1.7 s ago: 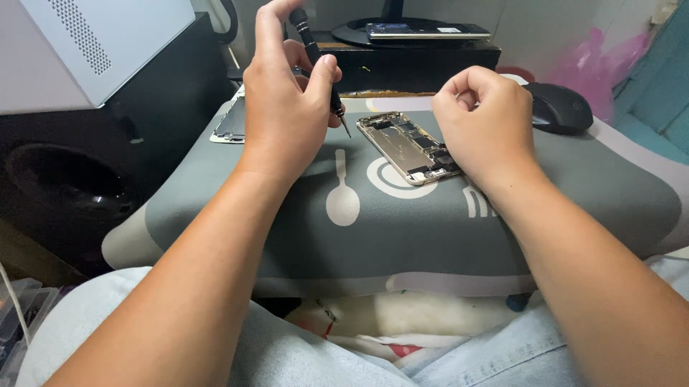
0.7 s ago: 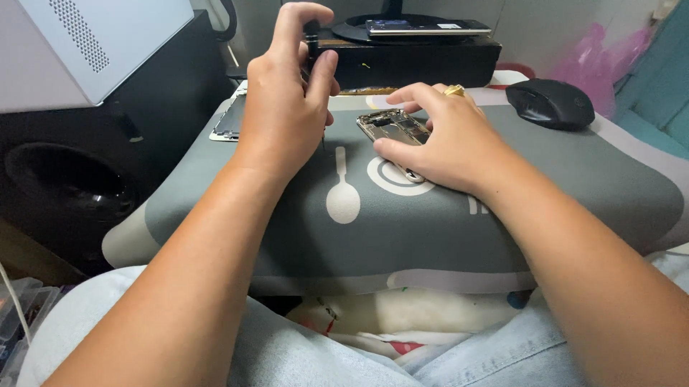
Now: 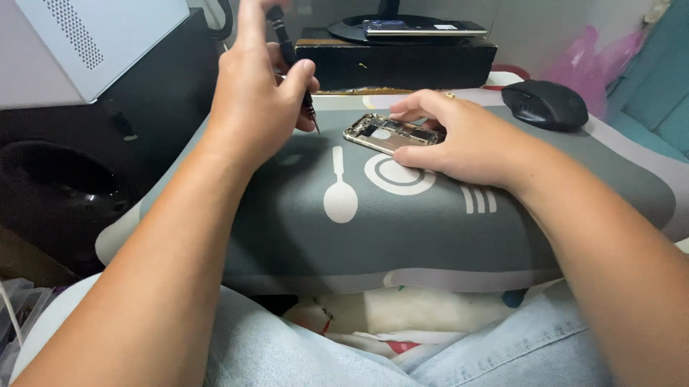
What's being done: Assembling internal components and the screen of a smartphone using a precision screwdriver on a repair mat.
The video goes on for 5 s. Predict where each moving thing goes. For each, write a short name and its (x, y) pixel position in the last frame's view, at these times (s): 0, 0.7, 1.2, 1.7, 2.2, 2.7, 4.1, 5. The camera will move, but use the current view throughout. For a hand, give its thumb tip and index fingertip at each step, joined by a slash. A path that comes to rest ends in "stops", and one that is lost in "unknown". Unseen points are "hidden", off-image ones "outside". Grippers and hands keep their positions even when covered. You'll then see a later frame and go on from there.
black precision screwdriver: (295, 69) (291, 67) (294, 67) (302, 55) (303, 54) (303, 52) (311, 60) (315, 67)
left hand: (302, 68)/(291, 7) (294, 61)/(277, 8) (293, 61)/(277, 4) (309, 51)/outside (312, 46)/(280, 23) (311, 44)/(280, 19) (320, 57)/(293, 11) (323, 58)/(296, 37)
right hand: (400, 158)/(390, 115) (421, 156)/(382, 124) (388, 153)/(384, 126) (380, 162)/(384, 128) (380, 163)/(384, 129) (379, 162)/(383, 131) (380, 161)/(387, 134) (378, 161)/(369, 135)

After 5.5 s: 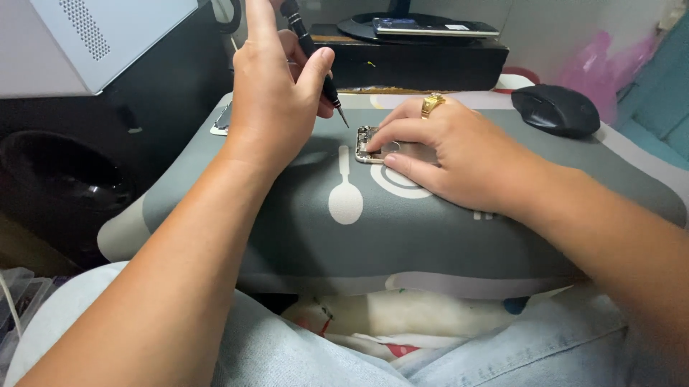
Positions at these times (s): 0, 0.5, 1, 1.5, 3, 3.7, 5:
black precision screwdriver: (315, 61) (235, 22) hidden hidden hidden (204, 62) hidden
open phone body with exposed components: (401, 146) (407, 137) (362, 110) (337, 128) (320, 112) (319, 108) (309, 86)
white-framed phone screen assembly: (224, 119) (224, 119) (256, 106) (269, 118) (285, 118) (267, 108) (331, 67)
left hand: (322, 53)/(296, 4) (216, 47)/(250, 28) (286, 117)/(229, 108) (260, 98)/(238, 100) (284, 107)/(259, 102) (278, 123)/(240, 102) (321, 86)/(273, 62)
right hand: (385, 160)/(369, 154) (395, 153)/(390, 111) (358, 120)/(367, 91) (311, 129)/(355, 129) (312, 120)/(317, 114) (331, 120)/(334, 118) (352, 87)/(335, 82)

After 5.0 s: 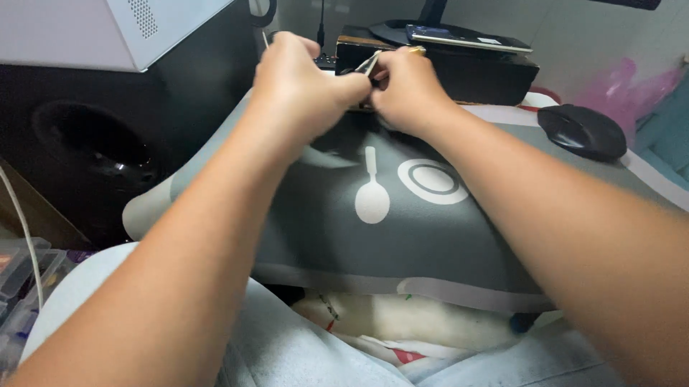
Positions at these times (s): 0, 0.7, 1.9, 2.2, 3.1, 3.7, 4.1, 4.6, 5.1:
black precision screwdriver: hidden (372, 61) (413, 95) (413, 96) (406, 113) (407, 118) (390, 119) (385, 115) hidden
open phone body with exposed components: (347, 86) (301, 95) stops
white-framed phone screen assembly: (368, 69) (502, 127) (501, 154) (500, 156) (498, 164) (497, 166) (497, 167) (496, 164) (501, 143)
left hand: (356, 86)/(310, 60) (372, 61)/outside (413, 81)/(382, 83) (415, 82)/(384, 84) (418, 101)/(411, 124) (417, 108)/(412, 124) (421, 111)/(423, 107) (418, 116)/(423, 117) (331, 116)/(354, 125)
right hand: (382, 92)/(365, 84) (489, 98)/(467, 89) (477, 104)/(473, 87) (476, 106)/(472, 86) (470, 117)/(460, 99) (468, 118)/(457, 100) (467, 119)/(456, 99) (469, 116)/(458, 98) (486, 105)/(474, 96)

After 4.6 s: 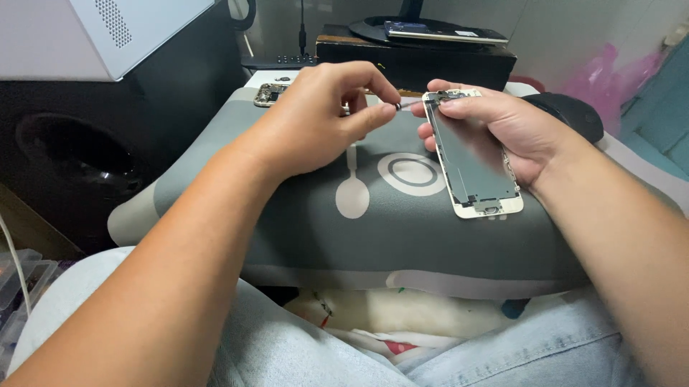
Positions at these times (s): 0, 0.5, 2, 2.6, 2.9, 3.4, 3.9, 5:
black precision screwdriver: (357, 111) hidden (383, 124) (375, 130) (383, 139) (384, 142) (383, 139) hidden
white-framed phone screen assembly: (472, 154) (477, 133) (473, 100) (462, 111) (461, 112) (460, 112) (460, 116) (463, 69)
left hand: (389, 110)/(394, 111) (307, 115)/(332, 122) (418, 123)/(423, 125) (409, 137)/(409, 141) (404, 130)/(403, 138) (402, 131)/(406, 140) (400, 124)/(403, 138) (302, 113)/(325, 118)
right hand: (442, 107)/(433, 91) (460, 97)/(448, 88) (467, 72)/(442, 72) (452, 106)/(438, 92) (450, 106)/(436, 90) (449, 108)/(435, 89) (451, 107)/(434, 95) (470, 80)/(466, 63)

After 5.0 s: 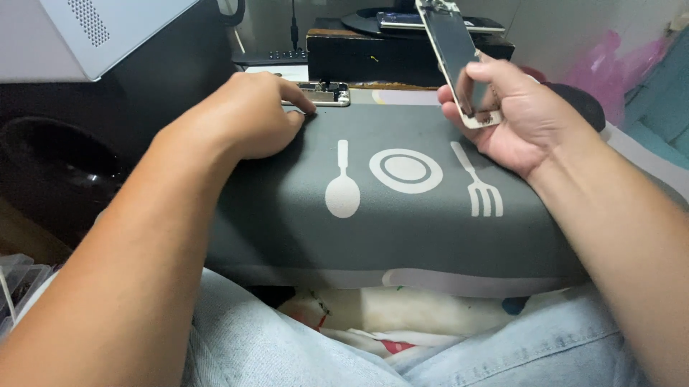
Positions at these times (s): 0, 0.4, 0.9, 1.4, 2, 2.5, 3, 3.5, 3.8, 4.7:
black precision screwdriver: hidden hidden (355, 84) (358, 94) (356, 98) (354, 95) (355, 96) (349, 103) (346, 104) (328, 88)
white-framed phone screen assembly: (458, 59) (441, 44) (467, 123) (471, 129) (470, 130) (469, 132) (467, 134) (464, 141) (462, 142) (469, 134)
left hand: (291, 109)/(316, 113) (306, 94)/(308, 97) (376, 82)/(383, 77) (381, 93)/(387, 90) (379, 97)/(387, 95) (373, 96)/(387, 91) (372, 104)/(388, 94) (374, 106)/(383, 96) (367, 99)/(381, 101) (347, 88)/(364, 90)
right hand: (465, 70)/(461, 53) (466, 60)/(480, 56) (448, 81)/(436, 66) (445, 91)/(441, 74) (442, 93)/(439, 74) (440, 96)/(438, 74) (437, 96)/(435, 77) (433, 101)/(426, 81) (433, 103)/(426, 82) (438, 96)/(436, 80)

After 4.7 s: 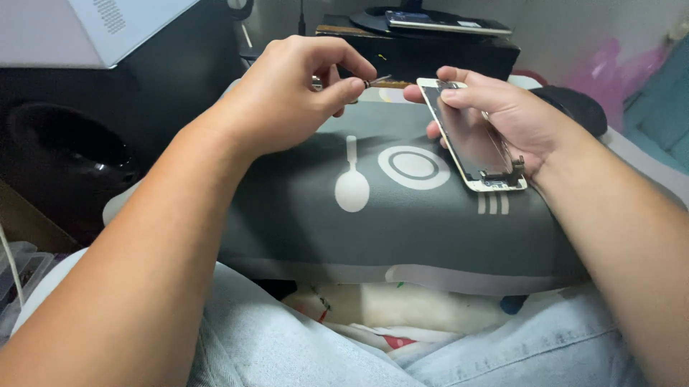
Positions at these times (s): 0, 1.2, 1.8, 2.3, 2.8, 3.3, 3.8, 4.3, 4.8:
black precision screwdriver: (337, 86) hidden hidden (366, 78) (372, 106) stops
white-framed phone screen assembly: (473, 134) (471, 121) (468, 113) (463, 114) (464, 115) (464, 115) (463, 116) stops
left hand: (356, 86)/(372, 89) (275, 115)/(319, 112) (276, 112)/(312, 88) (379, 86)/(378, 78) (397, 104)/(401, 111) (400, 106)/(404, 112) (401, 103)/(400, 114) (398, 107)/(402, 112) (393, 127)/(405, 110)
right hand: (444, 97)/(441, 81) (452, 86)/(429, 88) (462, 87)/(432, 81) (452, 89)/(423, 86) (452, 91)/(425, 88) (453, 91)/(427, 85) (452, 91)/(426, 88) (452, 90)/(425, 87) (448, 95)/(420, 93)

